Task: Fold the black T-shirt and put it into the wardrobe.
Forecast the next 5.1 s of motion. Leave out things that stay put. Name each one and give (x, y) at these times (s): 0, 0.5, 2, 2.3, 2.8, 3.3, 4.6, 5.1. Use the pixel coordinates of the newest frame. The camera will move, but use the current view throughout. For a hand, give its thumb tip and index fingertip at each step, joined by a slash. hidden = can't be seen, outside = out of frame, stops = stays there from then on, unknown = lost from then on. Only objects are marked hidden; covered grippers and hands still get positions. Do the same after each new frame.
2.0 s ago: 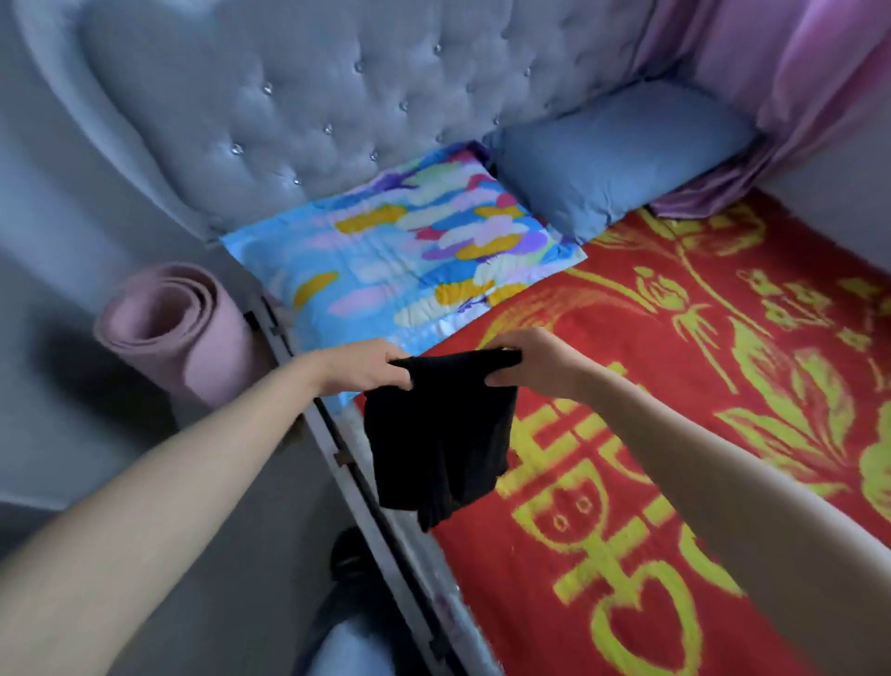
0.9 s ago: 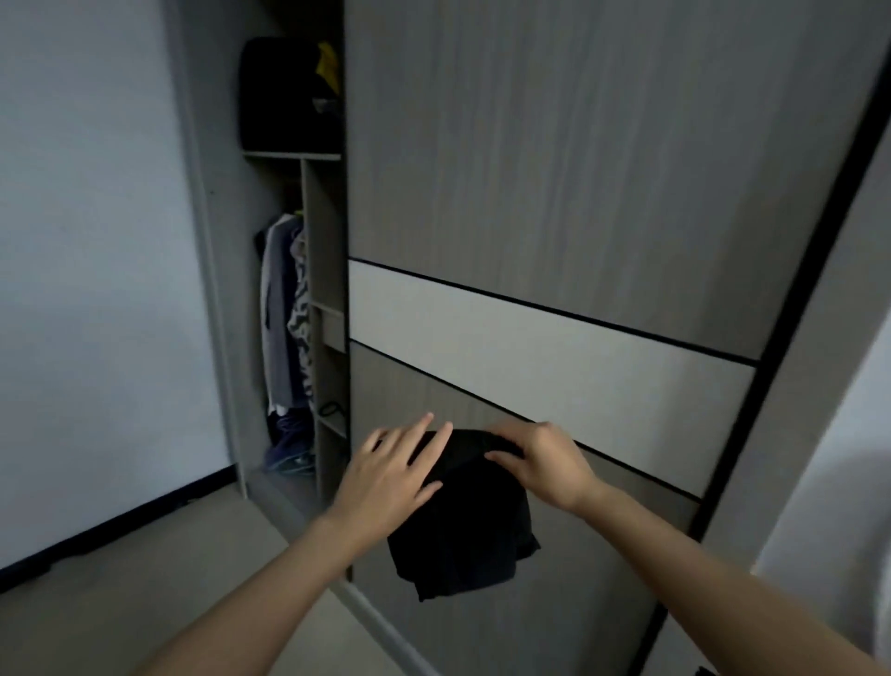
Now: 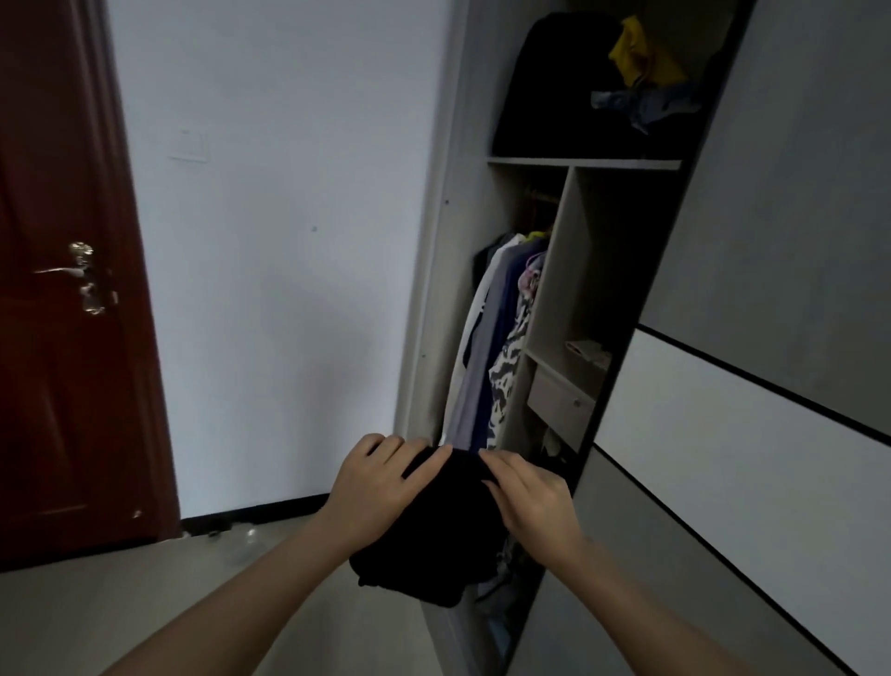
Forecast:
folded black T-shirt: (434, 532) (473, 384) (657, 341) (653, 336) (654, 337) (654, 337) hidden hidden
left hand: (425, 457)/(446, 436) (469, 330)/(478, 317) (565, 269)/(563, 234) (565, 267)/(562, 234) (553, 353)/(568, 332) (506, 459)/(541, 457) unknown
right hand: (486, 462)/(482, 451) (507, 339)/(504, 331) (634, 323)/(658, 325) (623, 323)/(645, 321) (598, 363)/(621, 356) (483, 509)/(523, 504) unknown

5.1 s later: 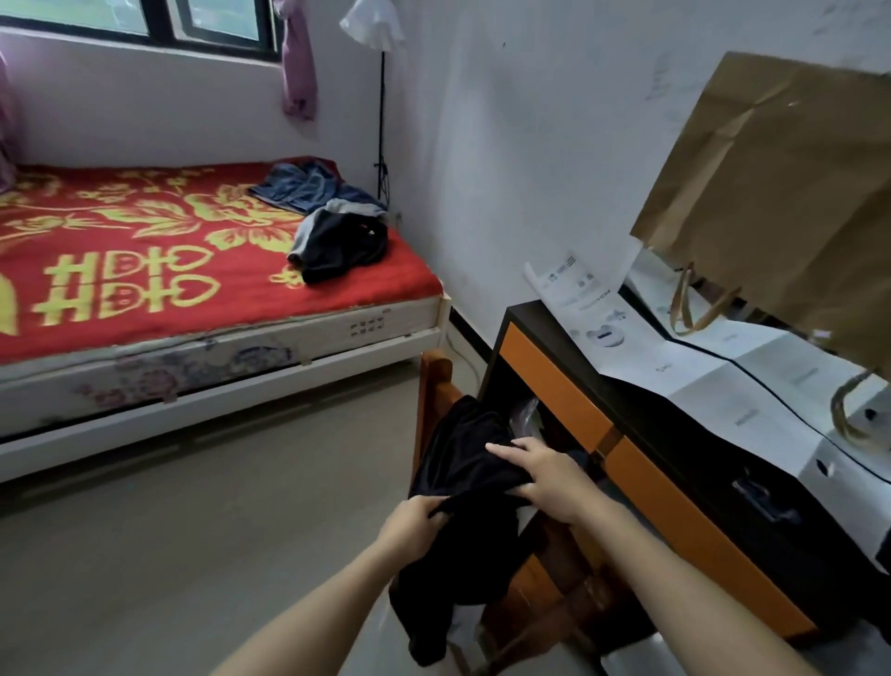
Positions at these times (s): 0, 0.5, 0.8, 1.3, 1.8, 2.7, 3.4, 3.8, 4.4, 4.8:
black T-shirt with white neck label: (462, 516) (436, 437) (397, 344) (223, 326) (103, 376) (66, 273) (150, 213) (192, 310) stops
left hand: (446, 511)/(456, 511) (377, 371)/(375, 389) (319, 280)/(331, 293) (9, 212)/(35, 220) outside outside outside (64, 268)/(49, 264) (21, 291)/outside (31, 306)/(7, 310)
right hand: (502, 482)/(483, 436) (469, 345)/(461, 339) (445, 222)/(438, 202) (191, 191)/(189, 161) (80, 266)/(65, 242) (17, 133)/(19, 138) (153, 93)/(151, 101) (201, 229)/(198, 229) (109, 255)/(113, 261) (54, 275)/(56, 282)

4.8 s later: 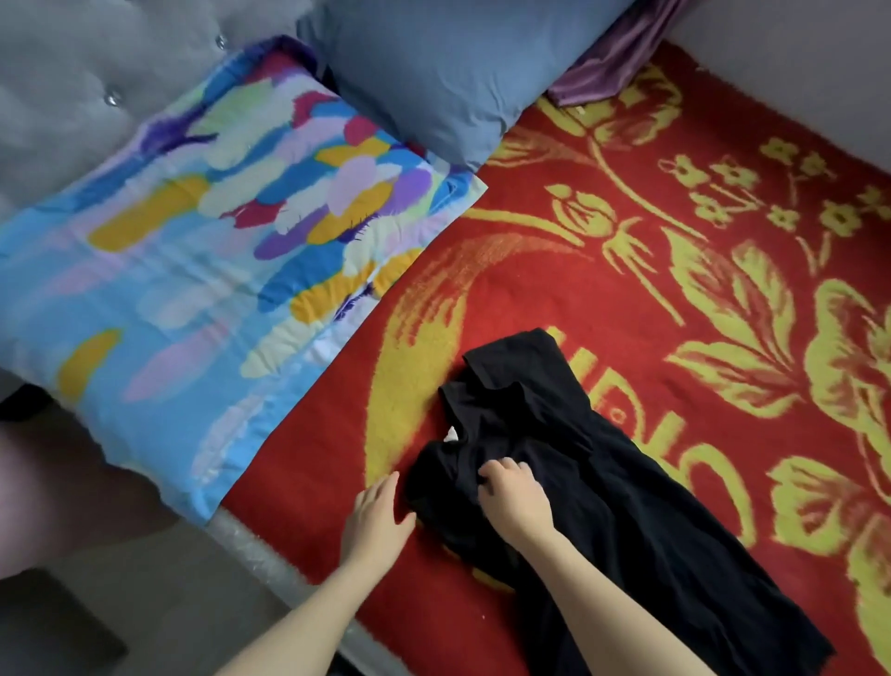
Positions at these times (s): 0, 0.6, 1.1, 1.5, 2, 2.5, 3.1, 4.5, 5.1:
black T-shirt with white neck label: (613, 530) (580, 548) (633, 591) (674, 581) hidden hidden hidden (594, 538) (602, 522)
left hand: (414, 504)/(393, 461) (430, 522)/(429, 500) (465, 465)/(471, 465) (884, 552)/outside unknown
right hand: (488, 476)/(483, 468) (476, 422)/(458, 406) (690, 468)/(682, 453) unknown

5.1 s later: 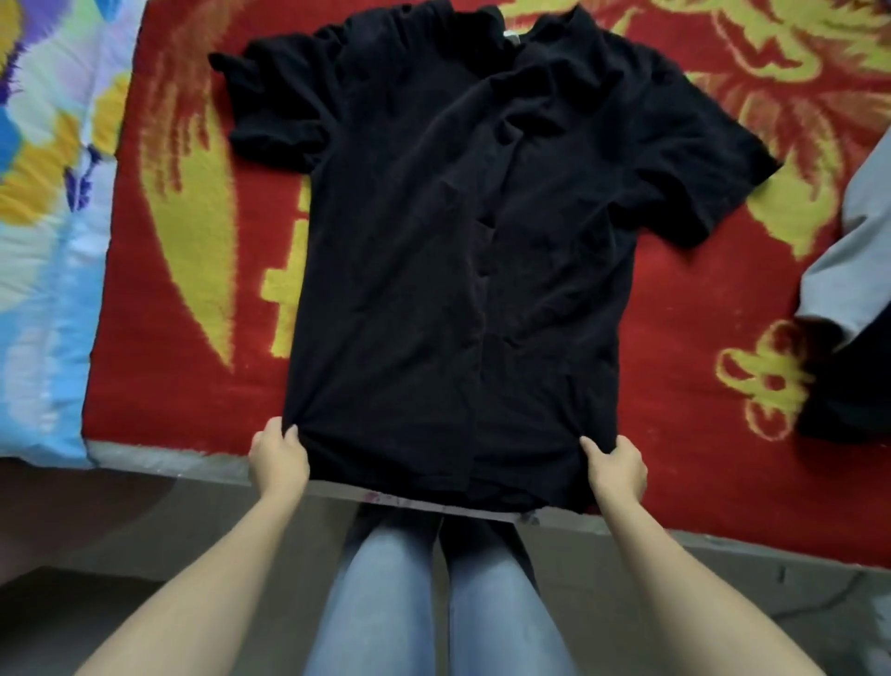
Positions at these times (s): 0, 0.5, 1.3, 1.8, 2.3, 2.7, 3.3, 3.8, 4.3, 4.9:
black T-shirt with white neck label: (466, 258) (464, 290) (463, 274) (459, 284) (463, 290) (461, 296) (452, 328) (452, 329) (450, 327) (453, 317)
left hand: (287, 427)/(284, 433) (251, 487)/(249, 461) (327, 431)/(315, 433) (312, 478)/(303, 436) (281, 456)/(270, 462) (283, 472)/(280, 486) (199, 509)/(208, 492) (291, 508)/(259, 496) (222, 535)/(218, 504) (333, 399)/(311, 349)
right hand: (589, 437)/(599, 453) (605, 504)/(624, 479) (574, 497)/(580, 490) (589, 507)/(599, 497) (592, 509)/(603, 506) (603, 526)/(608, 522) (637, 571)/(633, 566) (591, 589)/(587, 594) (656, 643)/(642, 615) (617, 451)/(617, 429)

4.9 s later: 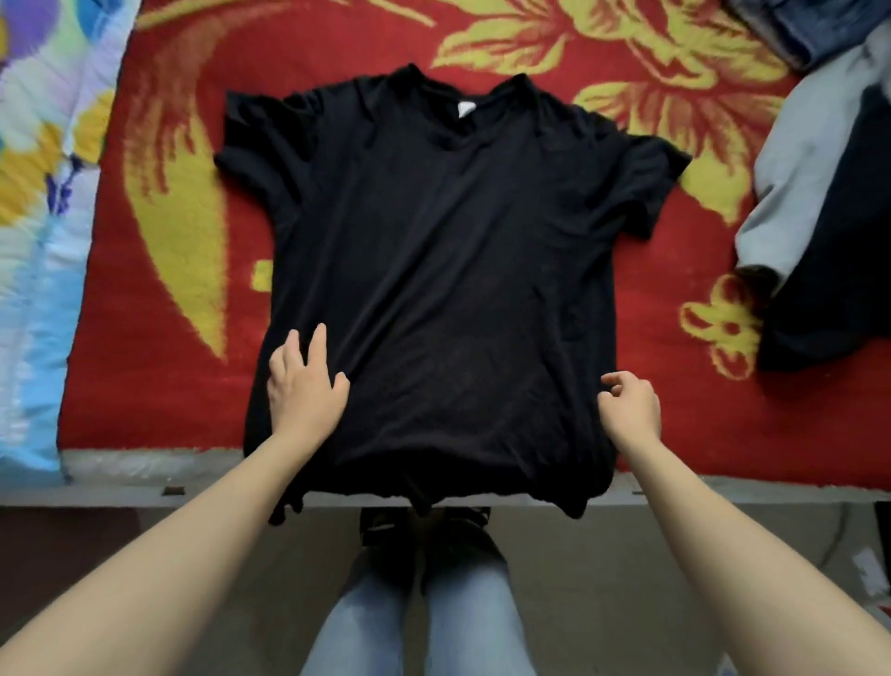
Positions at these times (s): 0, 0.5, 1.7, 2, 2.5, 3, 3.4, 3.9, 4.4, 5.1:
black T-shirt with white neck label: (445, 293) (445, 293) (461, 252) (432, 271) (422, 276) (424, 284) (434, 289) (434, 289) (436, 277) (451, 268)
left hand: (337, 369)/(312, 322) (444, 253)/(420, 210) (447, 241)/(442, 230) (424, 236)/(411, 230) (484, 231)/(461, 200) (416, 231)/(429, 219) (386, 240)/(381, 222) (311, 241)/(310, 224) (256, 161)/(253, 181) (360, 265)/(362, 214)
right hand: (610, 394)/(606, 378) (645, 233)/(652, 255) (676, 203)/(684, 204) (520, 299)/(504, 263) (566, 287)/(567, 236) (611, 290)/(584, 262) (538, 274)/(515, 272) (489, 306)/(482, 298) (413, 235)/(428, 202) (501, 194)/(506, 202)

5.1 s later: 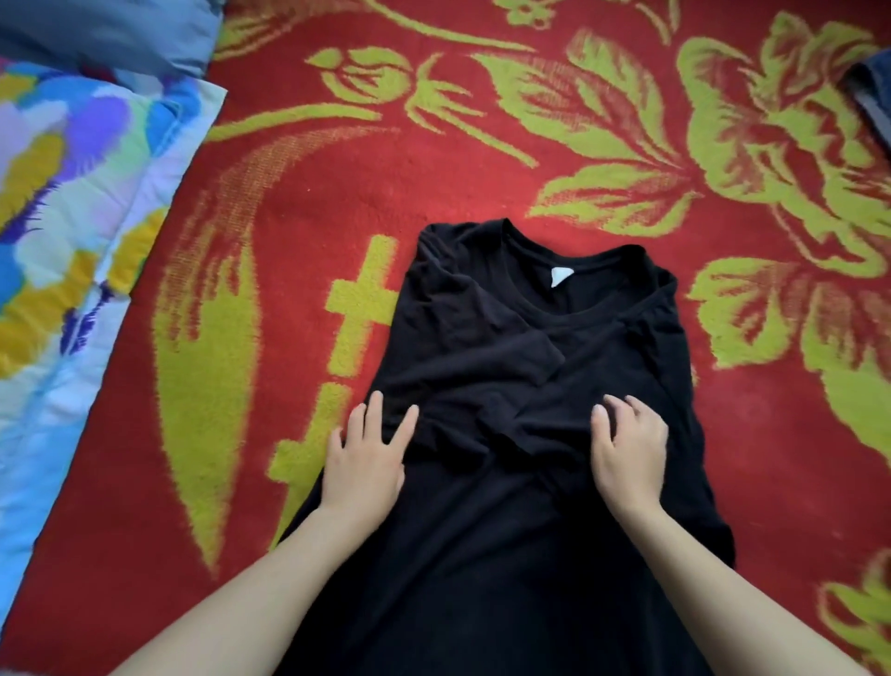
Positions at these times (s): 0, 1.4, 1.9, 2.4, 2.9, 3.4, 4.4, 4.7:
black T-shirt with white neck label: (515, 481) (526, 412) (538, 404) (520, 525) (498, 557) (513, 521) (492, 621) (482, 623)
left hand: (402, 456)/(416, 395) (418, 271)/(433, 213) (423, 240)/(440, 228) (387, 442)/(377, 466) (413, 387)/(428, 329) (403, 302)/(402, 289) (400, 558)/(378, 522) (372, 459)/(374, 446)
right hand: (596, 405)/(599, 406) (644, 282)/(664, 269) (671, 285)/(685, 276) (716, 555)/(697, 519) (662, 432)/(664, 379) (700, 377)/(701, 369) (642, 597)/(653, 578) (668, 510)/(675, 490)

